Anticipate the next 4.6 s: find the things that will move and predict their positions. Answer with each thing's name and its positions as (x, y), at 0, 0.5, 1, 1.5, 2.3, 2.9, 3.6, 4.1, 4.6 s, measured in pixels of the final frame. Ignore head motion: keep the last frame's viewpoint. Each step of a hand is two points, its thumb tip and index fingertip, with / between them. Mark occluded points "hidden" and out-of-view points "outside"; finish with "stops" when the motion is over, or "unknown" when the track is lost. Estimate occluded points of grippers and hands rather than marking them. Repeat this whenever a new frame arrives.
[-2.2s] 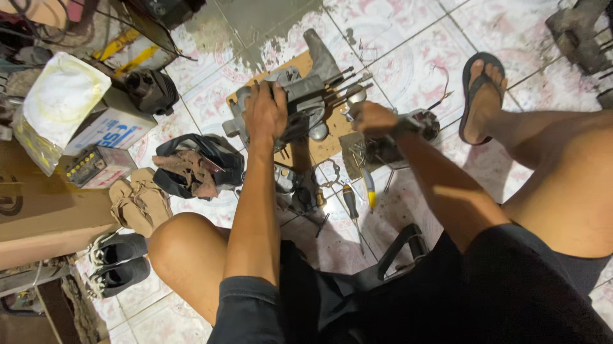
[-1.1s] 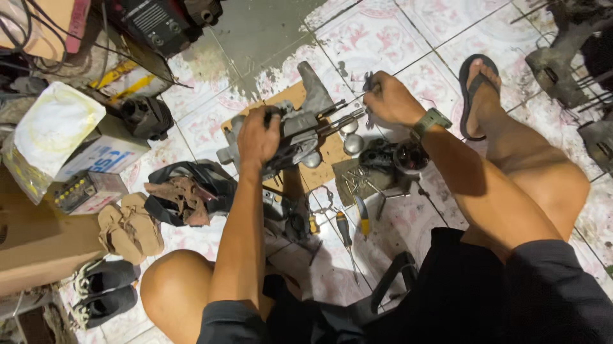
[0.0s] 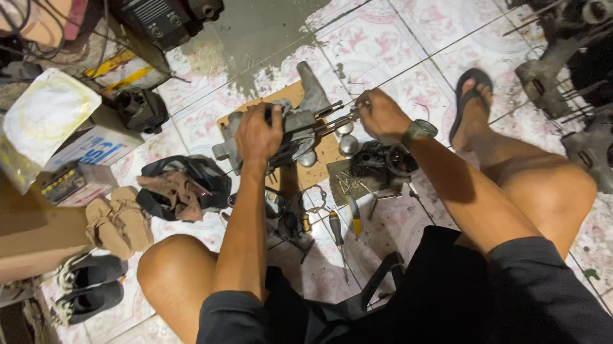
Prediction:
left hand: (276, 108)/(271, 112) (320, 131)/(314, 113) (317, 131)/(314, 114) stops
right hand: (360, 109)/(358, 105) (357, 112)/(356, 107) (364, 127)/(362, 120) (364, 126)/(370, 119) (359, 112)/(364, 111) (353, 127)/(362, 120) (358, 128)/(360, 109) (356, 118)/(356, 111) (357, 119)/(357, 119)

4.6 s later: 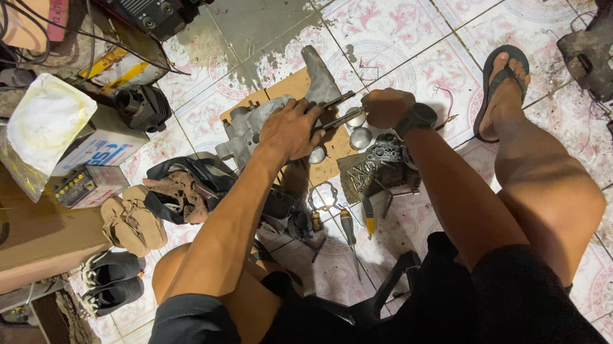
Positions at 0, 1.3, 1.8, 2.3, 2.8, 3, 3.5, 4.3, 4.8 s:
silver metal pliers: (364, 108) (368, 105) (368, 107) (368, 109) (379, 97) (365, 95) (366, 102) stops
right hand: (370, 114)/(369, 113) (380, 101)/(380, 104) (369, 109)/(371, 109) (374, 123)/(378, 120) (379, 107)/(387, 100) (367, 110)/(366, 99) (373, 114)/(367, 104) (368, 115)/(367, 104) (367, 113)/(364, 101)

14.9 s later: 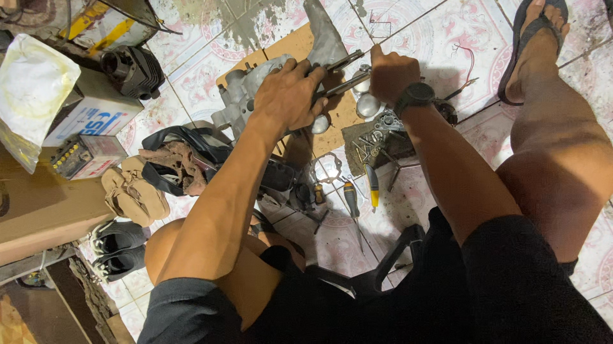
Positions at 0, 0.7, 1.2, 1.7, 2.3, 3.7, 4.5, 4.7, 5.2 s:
silver metal pliers: (367, 69) (366, 69) (366, 68) (367, 69) (369, 69) (374, 64) (358, 125) (353, 129) hidden
right hand: (382, 73)/(378, 58) (381, 70)/(374, 62) (378, 79)/(377, 66) (379, 64)/(375, 53) (382, 70)/(383, 69) (383, 68)/(381, 68) (357, 142)/(368, 134) (355, 145)/(364, 133) (376, 128)/(379, 126)

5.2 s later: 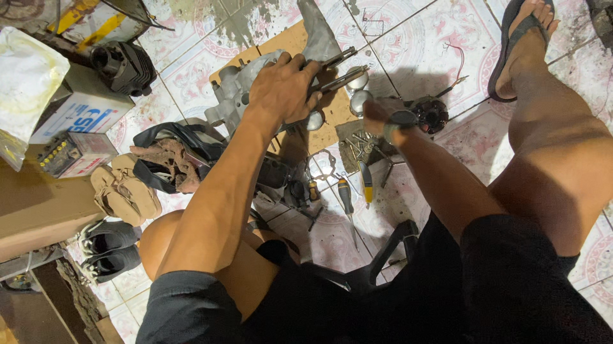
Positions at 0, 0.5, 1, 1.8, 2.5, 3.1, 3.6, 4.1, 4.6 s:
small steel socket wrench: hidden (378, 56) (373, 56) (372, 58) (373, 56) (369, 56) (362, 69) (367, 67) (374, 58)
right hand: (371, 121)/(374, 120) (373, 60)/(384, 69) (361, 64)/(366, 79) (358, 61)/(369, 75) (360, 58)/(366, 74) (362, 67)/(364, 75) (369, 73)/(359, 68) (373, 76)/(365, 72) (362, 63)/(370, 59)

